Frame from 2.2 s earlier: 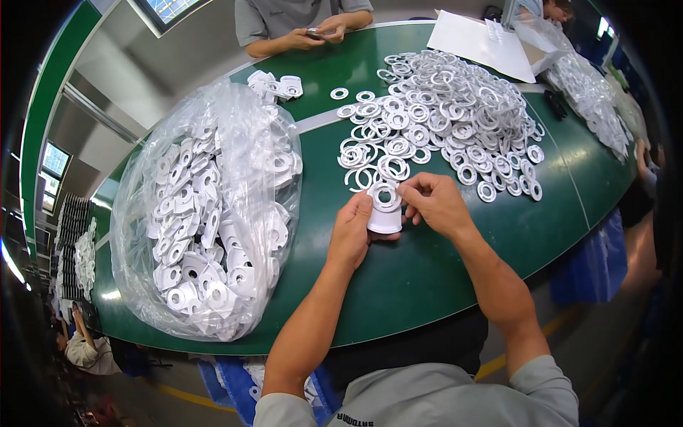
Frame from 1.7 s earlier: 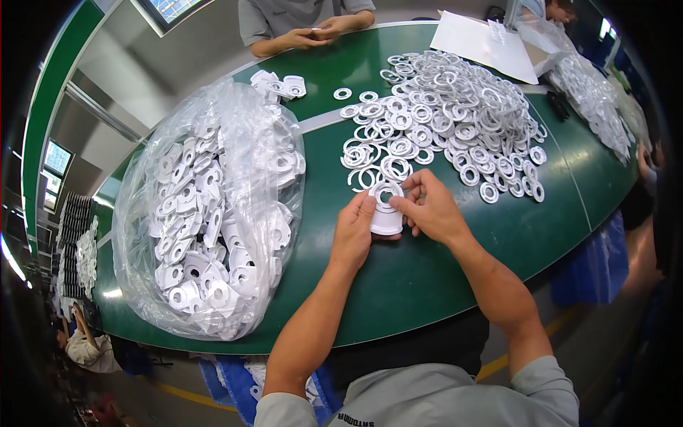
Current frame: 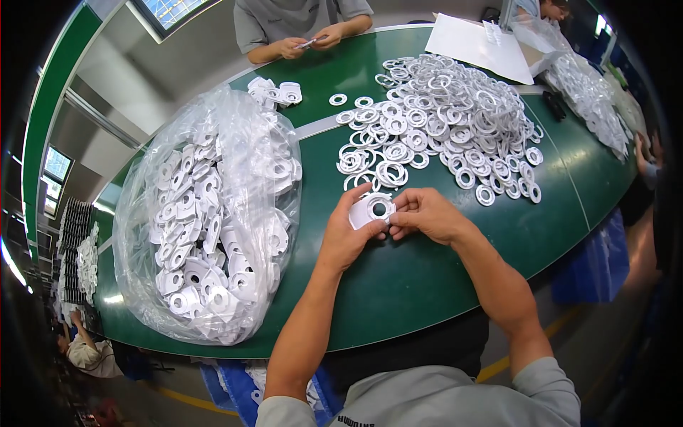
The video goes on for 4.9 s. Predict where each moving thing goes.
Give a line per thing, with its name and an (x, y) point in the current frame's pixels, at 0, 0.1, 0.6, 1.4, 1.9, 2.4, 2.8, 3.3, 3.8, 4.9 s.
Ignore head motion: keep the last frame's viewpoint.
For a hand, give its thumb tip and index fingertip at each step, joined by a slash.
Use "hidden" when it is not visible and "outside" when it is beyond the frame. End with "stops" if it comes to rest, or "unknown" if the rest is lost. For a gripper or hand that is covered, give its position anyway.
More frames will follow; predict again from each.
white plastic bracket with round hole: (370, 210) (370, 211) (367, 215) (369, 249) hidden hidden hidden hidden hidden hidden
white plastic bracket with round hole: hidden hidden hidden hidden hidden (169, 226) (308, 214) (367, 209) (370, 207) (354, 202)
white plastic flat ring: hidden hidden hidden hidden hidden hidden hidden hidden (414, 167) (350, 191)
left hand: (383, 222)/(370, 187) (383, 223)/(372, 188) (376, 219)/(368, 198) (364, 247)/(363, 238) (200, 277)/(192, 267) (175, 222)/(166, 224) (286, 219)/(300, 204) (325, 197)/(371, 191) (366, 205)/(372, 190) (347, 193)/(351, 181)
right hand: (393, 213)/(392, 212) (392, 216)/(390, 211) (392, 218)/(378, 192) (400, 187)/(396, 185) (410, 175)/(407, 180) (448, 143)/(442, 148) (456, 145)/(457, 147) (421, 169)/(423, 163) (420, 176)/(421, 167) (416, 177)/(415, 170)

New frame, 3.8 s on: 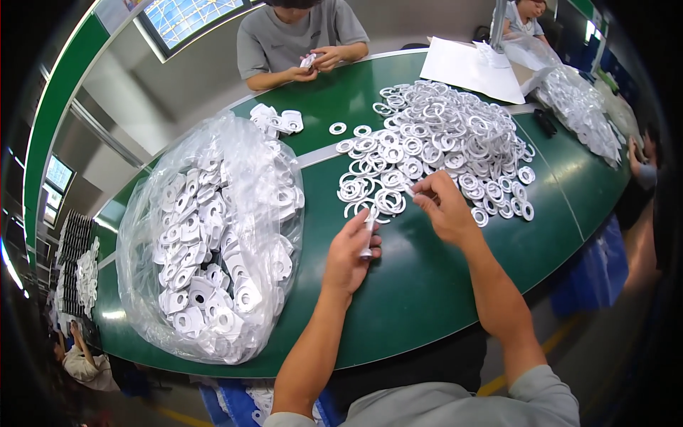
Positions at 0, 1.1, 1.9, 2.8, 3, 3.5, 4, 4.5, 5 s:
white plastic bracket with round hole: (369, 232) (354, 227) (364, 227) (375, 235) (377, 236) (377, 236) (383, 233) (381, 237) (381, 241)
white plastic flat ring: (411, 192) (350, 216) (362, 215) (375, 223) (376, 224) hidden hidden hidden hidden
white plastic split ring: hidden (388, 200) (388, 209) (379, 219) (377, 221) (377, 222) (384, 224) (382, 227) (383, 232)
left hand: (365, 230)/(371, 216) (347, 218)/(351, 207) (357, 219)/(364, 213) (357, 218)/(371, 212) (355, 217)/(372, 211) (365, 222)/(374, 213) (377, 229)/(381, 211) (370, 223)/(376, 210) (371, 224)/(378, 218)
right hand: (416, 201)/(417, 193) (412, 202)/(412, 195) (395, 225)/(394, 217) (397, 214)/(394, 212) (392, 218)/(392, 220) (389, 222)/(395, 226) (383, 235)/(393, 224) (398, 222)/(396, 230) (395, 231)/(397, 236)

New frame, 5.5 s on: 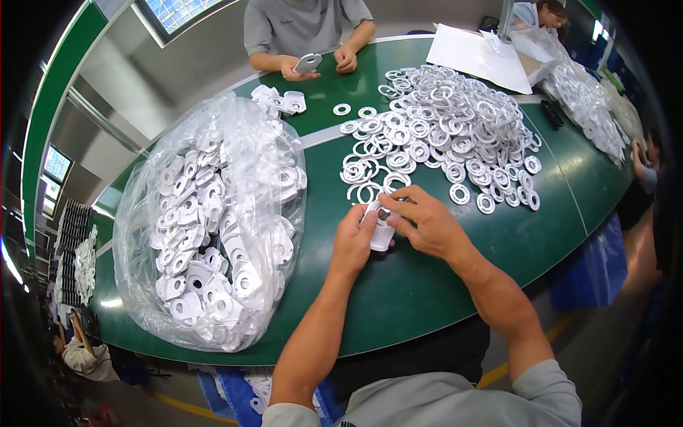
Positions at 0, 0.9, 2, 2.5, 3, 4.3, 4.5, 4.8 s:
white plastic bracket with round hole: (380, 226) (388, 240) (382, 226) (381, 228) (382, 229) (392, 225) stops
white plastic bracket with fitted rings: (307, 64) (307, 64) (403, 134) (413, 159) (466, 189) (391, 190) stops
left hand: (375, 210)/(383, 210) (383, 221)/(387, 224) (374, 205)/(381, 215) (370, 207)/(378, 216) (373, 208)/(380, 217) (385, 211)/(388, 211) stops
right hand: (394, 216)/(384, 198) (393, 216)/(400, 217) (420, 141)/(411, 114) (432, 174)/(424, 144) (477, 174)/(454, 192) (421, 188)/(413, 184) (419, 190)/(415, 186) (412, 199)/(413, 189)

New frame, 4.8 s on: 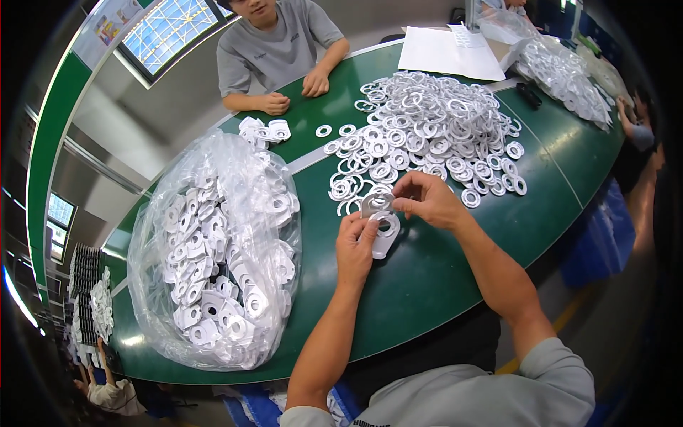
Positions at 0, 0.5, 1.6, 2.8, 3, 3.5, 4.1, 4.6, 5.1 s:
white plastic bracket with round hole: (384, 235) (381, 236) (348, 241) hidden hidden hidden hidden hidden hidden
white plastic bracket with fitted rings: (377, 202) (373, 198) (381, 192) (369, 204) (372, 209) (367, 211) (343, 207) (344, 211) (340, 205)
left hand: (375, 222)/(378, 220) (371, 222)/(376, 218) (339, 244)/(335, 235) (363, 205)/(363, 198) (366, 209)/(366, 202) (359, 210)/(356, 202) (359, 218)/(333, 192) (360, 220)/(335, 199) (357, 211)/(343, 199)
right hand: (395, 205)/(395, 196) (395, 210)/(395, 205) (400, 197)/(402, 187) (387, 198)/(386, 193) (390, 195)/(389, 196) (385, 199)/(384, 199) (375, 210)/(379, 214) (373, 216)/(377, 221) (379, 206)/(386, 215)

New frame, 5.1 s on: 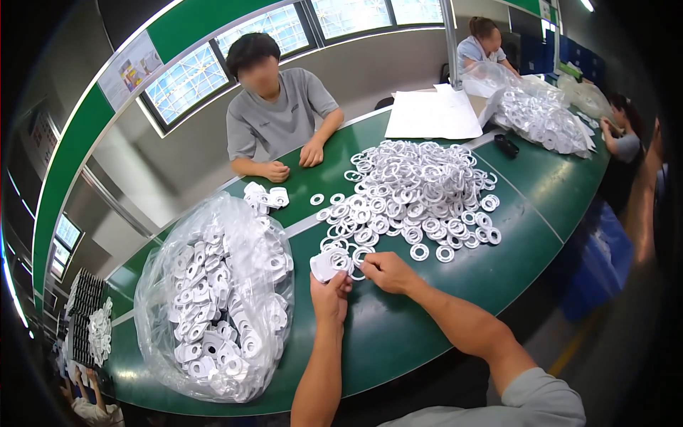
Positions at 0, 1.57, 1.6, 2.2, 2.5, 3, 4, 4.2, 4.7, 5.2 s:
white plastic bracket with fitted rings: (330, 265) (337, 268) (337, 267) (335, 264) (338, 263) (316, 325) hidden hidden hidden hidden
white plastic bracket with round hole: hidden hidden hidden hidden hidden hidden hidden (186, 304) (351, 276) (308, 271)
left hand: (343, 270)/(332, 260) (349, 274)/(337, 264) (349, 275)/(336, 265) (352, 273)/(339, 258) (352, 272)/(340, 259) (328, 339)/(312, 320) (196, 315)/(189, 307) (186, 318)/(172, 304) (354, 278)/(350, 270) (310, 268)/(303, 260)
right hand: (363, 265)/(370, 273) (368, 267)/(372, 274) (368, 267)/(372, 274) (372, 252)/(372, 253) (366, 261)/(365, 258) (369, 277)/(376, 278) (380, 257)/(388, 261) (386, 249)/(391, 254) (368, 268)/(369, 271) (413, 236)/(416, 234)

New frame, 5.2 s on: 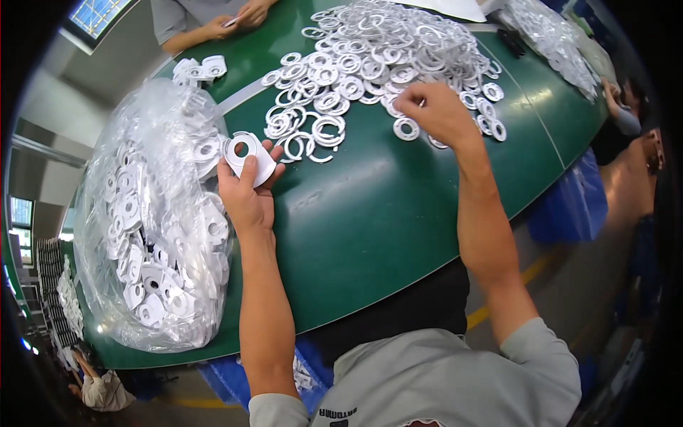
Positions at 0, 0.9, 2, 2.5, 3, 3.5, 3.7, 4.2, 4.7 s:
white plastic bracket with round hole: (249, 158) (327, 175) (298, 160) (313, 164) (326, 163) (333, 165) (335, 162) (338, 167) (314, 163)
white plastic flat ring: (398, 107) (320, 161) (294, 149) (310, 150) (322, 150) (331, 153) (332, 151) hidden hidden
white plastic split ring: hidden hidden (356, 104) (336, 155) (346, 131) (331, 150) (333, 148) (336, 154) (314, 151)
left hand: (251, 154)/(242, 144) (328, 171)/(326, 147) (285, 151)/(296, 148) (299, 156)/(316, 150) (309, 152)/(328, 146) (301, 153)/(334, 149) (307, 151)/(335, 148) (326, 163)/(334, 150) (303, 157)/(305, 137)
right hand: (399, 110)/(401, 107) (339, 170)/(333, 161) (365, 92)/(356, 97) (339, 128)/(329, 126) (355, 118)/(351, 121) (346, 136)/(347, 140) (344, 137)/(348, 140) (336, 172)/(341, 150) (334, 162)/(335, 150)

